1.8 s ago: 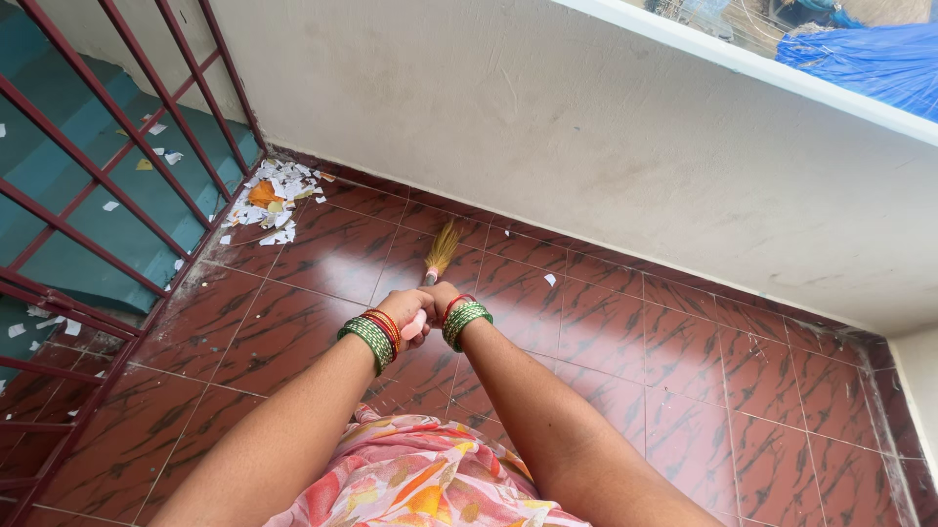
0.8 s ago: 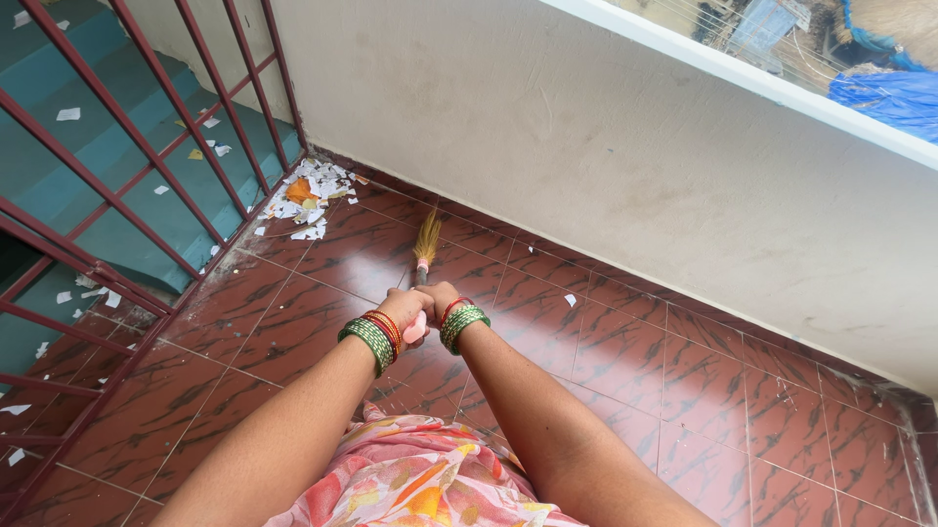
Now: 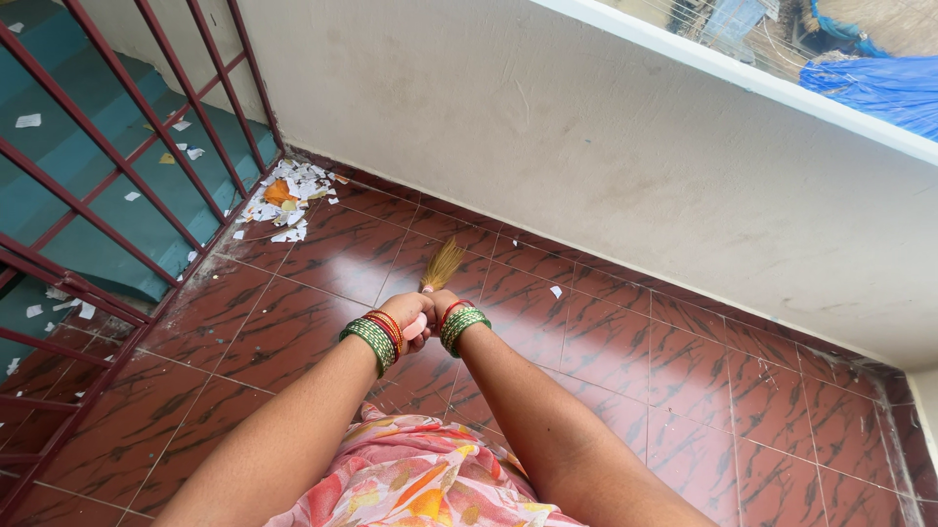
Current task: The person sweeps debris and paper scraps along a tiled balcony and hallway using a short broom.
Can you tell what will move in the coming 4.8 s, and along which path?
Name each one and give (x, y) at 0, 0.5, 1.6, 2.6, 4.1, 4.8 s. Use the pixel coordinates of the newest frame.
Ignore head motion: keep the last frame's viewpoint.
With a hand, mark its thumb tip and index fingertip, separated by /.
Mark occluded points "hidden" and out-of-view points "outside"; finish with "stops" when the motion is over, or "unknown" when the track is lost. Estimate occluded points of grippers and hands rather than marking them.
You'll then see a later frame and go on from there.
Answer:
short grass broom with pink handle: (431, 284) (380, 272) (394, 295) (441, 296) (577, 301) (583, 306)
left hand: (433, 314)/(431, 316) (396, 313)/(385, 306) (388, 330)/(390, 328) (424, 342)/(426, 340) (568, 344)/(566, 345) (590, 342)/(587, 343)
right hand: (419, 290)/(414, 304) (372, 291)/(375, 302) (388, 310)/(388, 318) (425, 314)/(420, 323) (546, 318)/(542, 329) (557, 319)/(555, 328)

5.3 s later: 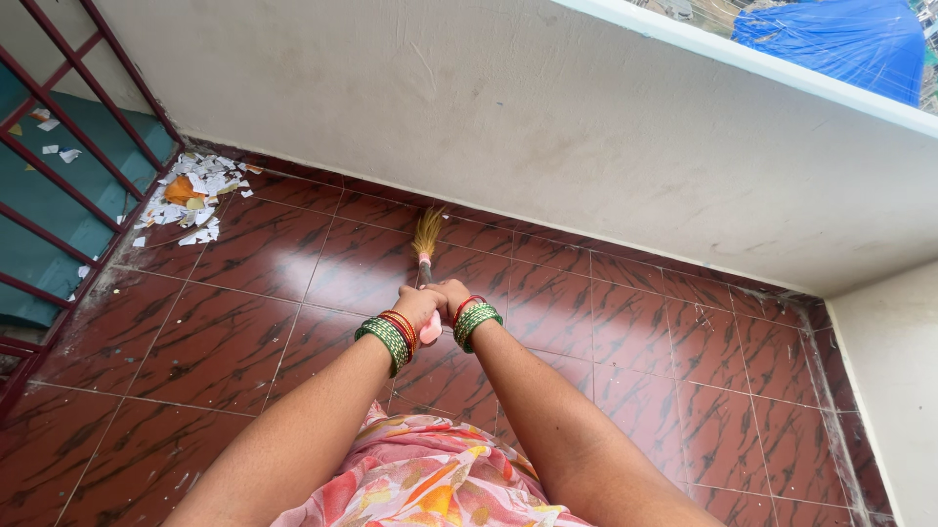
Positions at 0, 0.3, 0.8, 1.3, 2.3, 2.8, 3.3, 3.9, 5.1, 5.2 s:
short grass broom with pink handle: (425, 259) (431, 257) (444, 260) (407, 250) (443, 255) (410, 262) (328, 256) (293, 247) (98, 208) (111, 204)
left hand: (444, 309)/(419, 294) (446, 307)/(422, 293) (451, 302)/(440, 290) (438, 300)/(409, 282) (456, 299)/(435, 285) (431, 301)/(419, 291) (365, 304)/(331, 291) (301, 287)/(292, 280) (149, 258)/(133, 250) (157, 258)/(144, 250)
right hand: (422, 284)/(421, 298) (424, 281)/(422, 294) (432, 280)/(429, 288) (413, 290)/(409, 286) (443, 309)/(437, 291) (404, 282)/(403, 291) (340, 283)/(343, 295) (298, 269)/(299, 278) (146, 243)/(150, 255) (151, 245)/(160, 258)

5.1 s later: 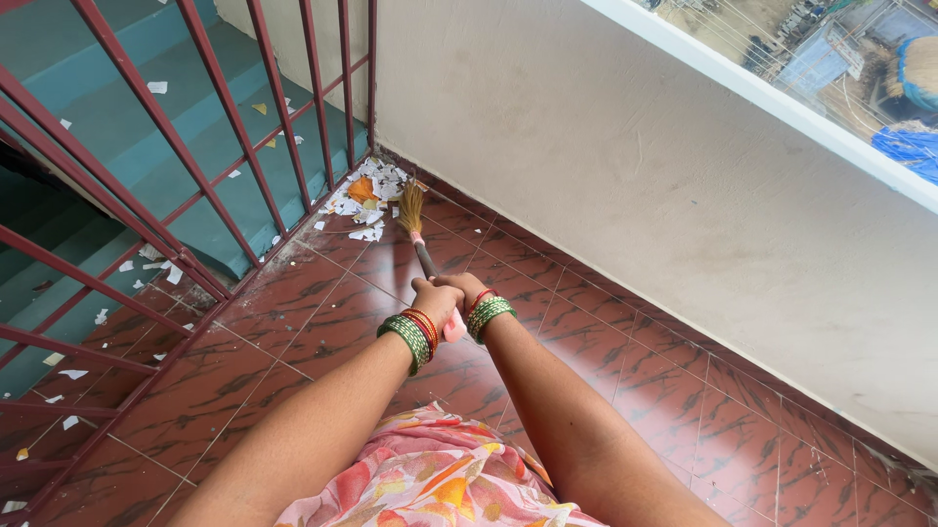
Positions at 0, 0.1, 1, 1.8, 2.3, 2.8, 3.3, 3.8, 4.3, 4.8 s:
short grass broom with pink handle: (418, 243) (425, 241) (480, 257) (434, 230) (452, 239) (431, 254) (399, 236) (428, 245) (434, 292) (475, 299)
left hand: (459, 303)/(432, 285) (460, 304)/(437, 287) (505, 290)/(496, 286) (472, 262)/(448, 251) (471, 273)/(464, 271) (454, 280)/(448, 281) (436, 272)/(407, 262) (457, 290)/(431, 276) (475, 322)/(465, 314) (493, 342)/(489, 338)
right hand: (435, 279)/(429, 287) (436, 280)/(433, 290) (477, 274)/(474, 281) (443, 249)/(438, 256) (446, 248)/(439, 261) (426, 261)/(420, 273) (405, 261)/(401, 266) (429, 268)/(423, 274) (444, 304)/(444, 315) (467, 316)/(463, 325)

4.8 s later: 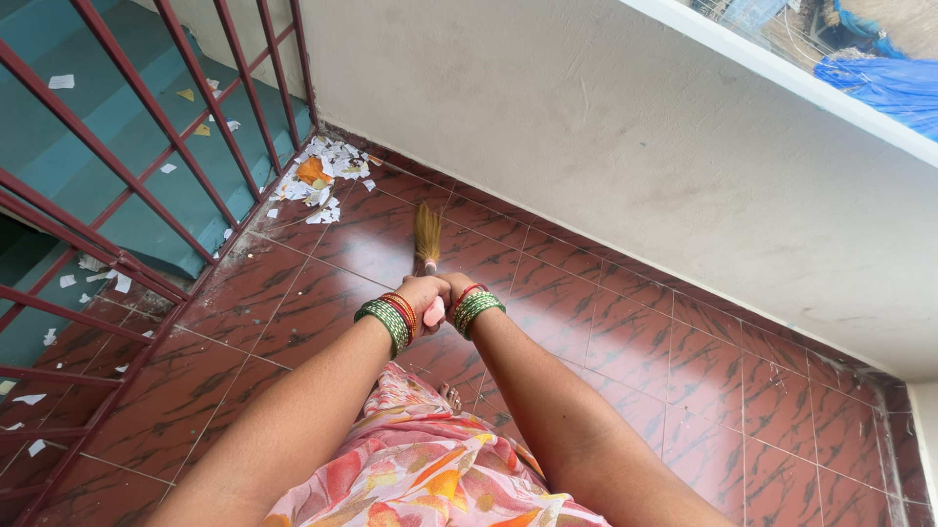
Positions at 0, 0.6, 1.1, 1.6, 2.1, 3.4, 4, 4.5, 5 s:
short grass broom with pink handle: (429, 261) (441, 234) (468, 231) (517, 236) (545, 239) (624, 264) (627, 258) (578, 250) (606, 267)
left hand: (450, 299)/(446, 295) (469, 278)/(446, 261) (499, 267)/(489, 262) (534, 267)/(527, 265) (551, 265)/(540, 256) (631, 291)/(622, 284) (644, 295)/(617, 275) (621, 283)/(603, 288) (600, 278)/(598, 279)
right hand: (425, 279)/(424, 289) (443, 259)/(437, 266) (467, 251)/(462, 261) (505, 254)/(501, 262) (529, 251)/(525, 259) (604, 276)/(597, 281) (614, 271)/(608, 279) (591, 277)/(585, 283) (583, 278)/(581, 282)

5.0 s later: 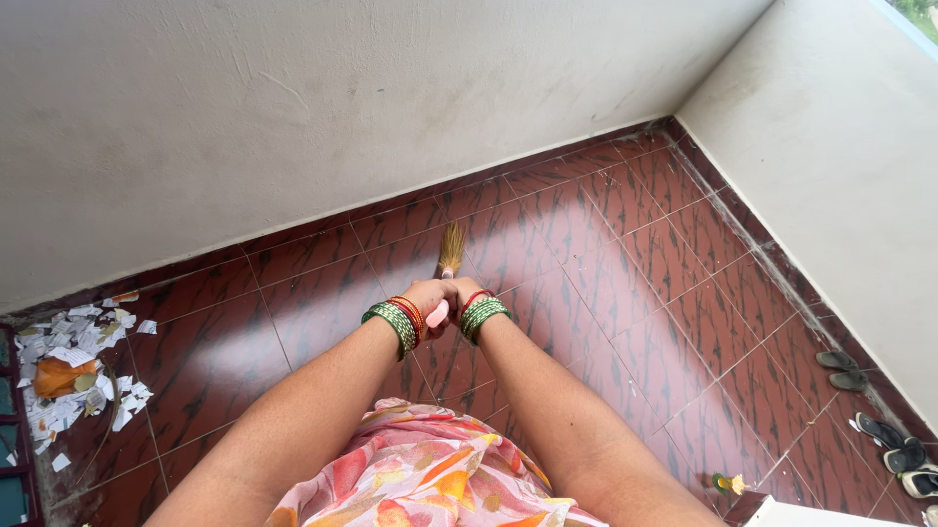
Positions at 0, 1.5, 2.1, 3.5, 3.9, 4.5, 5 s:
short grass broom with pink handle: (447, 271) (431, 297) (432, 328) (467, 389) (504, 396) (505, 382) (458, 423)
left hand: (453, 302)/(452, 302) (454, 345)/(426, 329) (491, 372)/(452, 353) (529, 440)/(488, 418) (534, 445)/(527, 443) (545, 440)/(511, 417) (522, 461)/(480, 446)
right hand: (436, 285)/(437, 289) (436, 315)/(435, 326) (456, 344)/(453, 353) (487, 400)/(480, 403) (493, 394)/(492, 406) (506, 404)/(505, 413) (486, 420)/(482, 427)

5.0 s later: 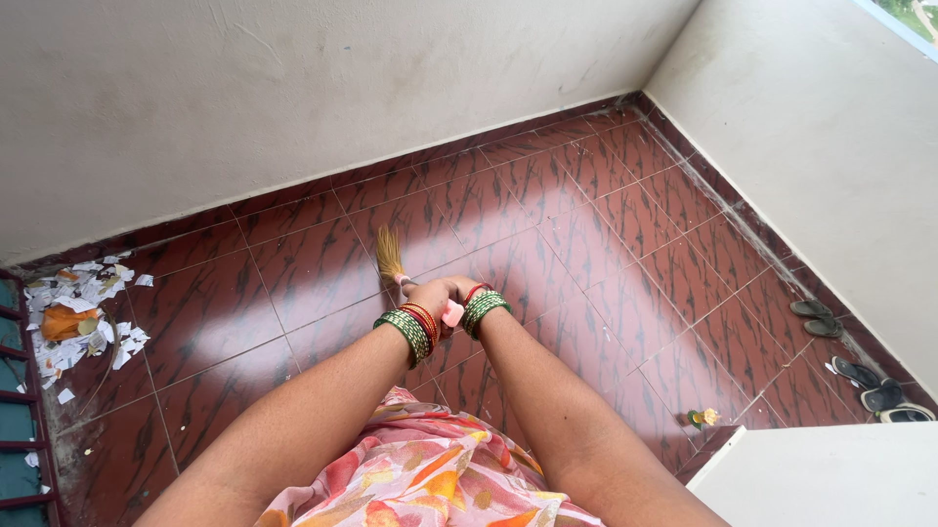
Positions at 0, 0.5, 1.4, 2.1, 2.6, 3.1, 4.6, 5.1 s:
short grass broom with pink handle: (400, 278) (435, 299) (391, 351) (413, 351) (407, 386) (497, 409) (532, 427) (476, 453)
left hand: (449, 291)/(418, 293) (440, 336)/(437, 329) (422, 384)/(408, 376) (440, 410)/(416, 386) (464, 411)/(459, 422) (512, 468)/(503, 455) (539, 500)/(530, 492) (546, 515)/(504, 493)
right hand: (429, 285)/(427, 294) (428, 315)/(427, 322) (406, 352)/(405, 363) (417, 375)/(421, 386) (440, 390)/(440, 396) (480, 413)/(480, 419) (509, 449)/(504, 455) (500, 469)/(493, 474)

